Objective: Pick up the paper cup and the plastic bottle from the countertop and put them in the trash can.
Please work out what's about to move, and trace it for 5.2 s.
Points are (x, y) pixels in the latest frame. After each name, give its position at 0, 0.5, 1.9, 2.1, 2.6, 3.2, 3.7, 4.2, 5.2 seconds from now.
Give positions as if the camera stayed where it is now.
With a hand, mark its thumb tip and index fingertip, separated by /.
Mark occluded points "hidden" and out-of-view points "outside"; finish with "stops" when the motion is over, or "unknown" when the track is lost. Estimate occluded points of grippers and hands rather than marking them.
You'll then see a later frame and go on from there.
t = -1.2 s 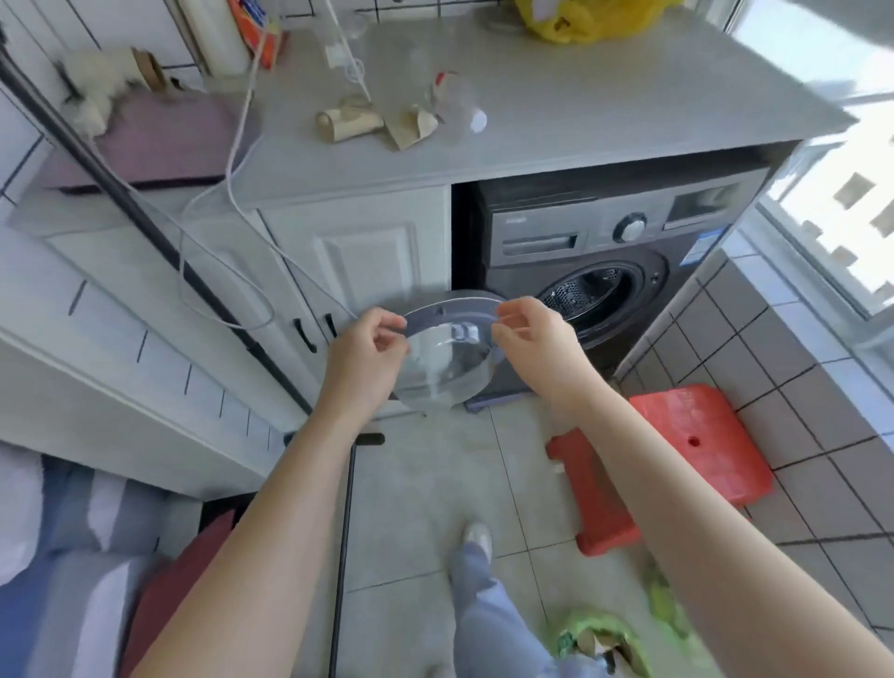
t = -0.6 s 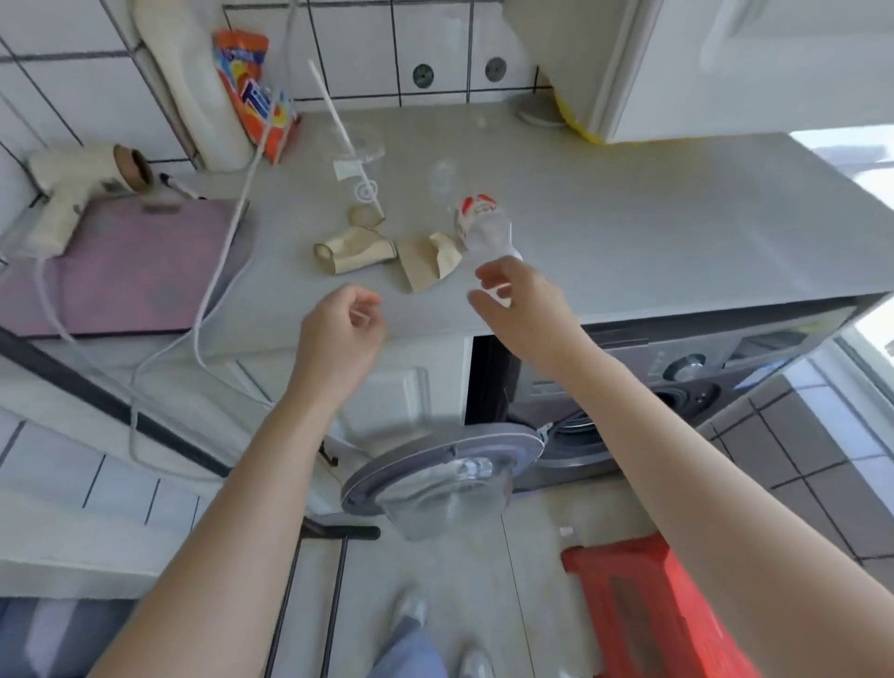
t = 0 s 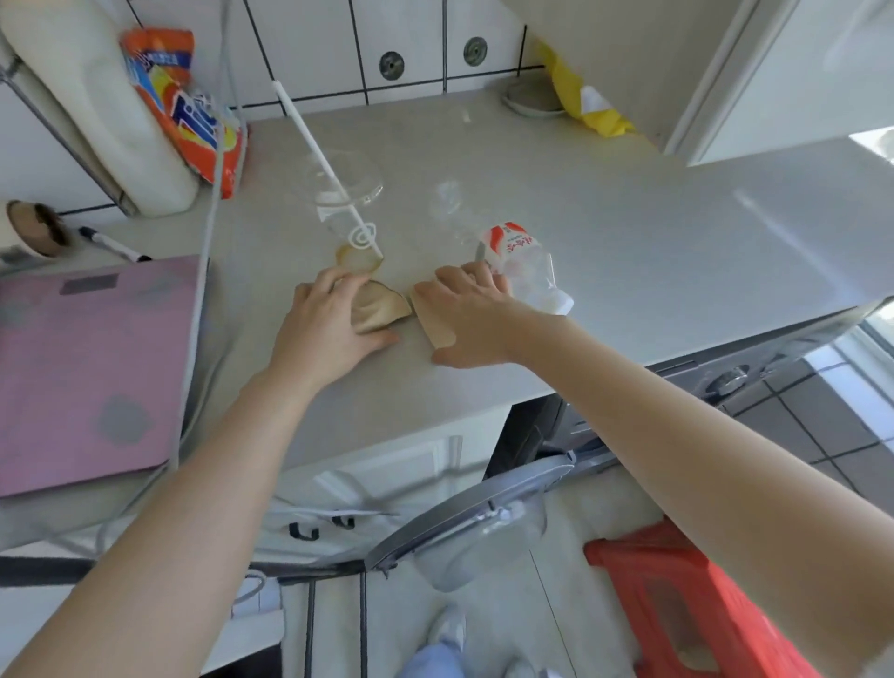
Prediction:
crushed brown paper cup: (374, 306) (386, 312) outside outside outside outside outside stops
flattened brown paper cup: (437, 317) (453, 327) outside outside outside outside outside hidden hidden
left hand: (396, 337)/(366, 278) (403, 332)/(381, 291) outside outside outside outside outside outside (446, 559)/(460, 554)
right hand: (436, 357)/(422, 294) (426, 352)/(441, 292) outside outside outside outside outside outside (526, 547)/(534, 506)

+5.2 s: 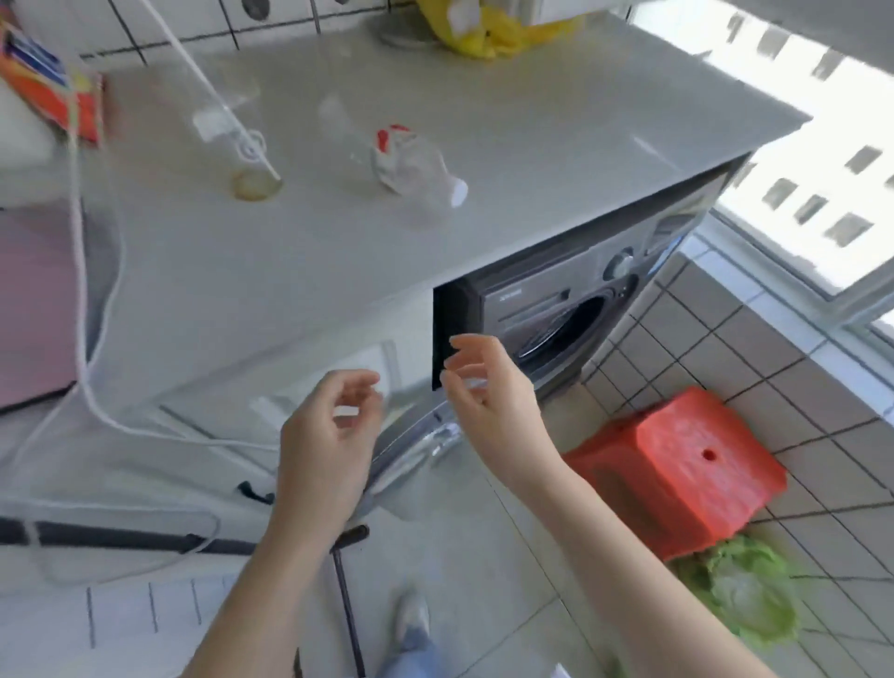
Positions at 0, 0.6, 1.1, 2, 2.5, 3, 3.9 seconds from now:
clear plastic cup with straw: (235, 136) (235, 136) (224, 128) (447, 195) (703, 410) (778, 553) (754, 552)
clear plastic bottle with red and white label: (390, 152) (390, 152) (384, 153) (561, 212) (800, 452) (867, 645) (779, 600)
left hand: (376, 393)/(387, 380) (269, 145)/(165, 125) (261, 138)/(190, 123) (511, 227)/(440, 193) (795, 481)/(739, 442) (840, 616)/(809, 552) (770, 582)/(771, 536)
right hand: (448, 370)/(449, 337) (382, 151)/(424, 97) (375, 161)/(416, 127) (594, 258)/(644, 217) (884, 534)/outside outside (800, 614)/(822, 621)

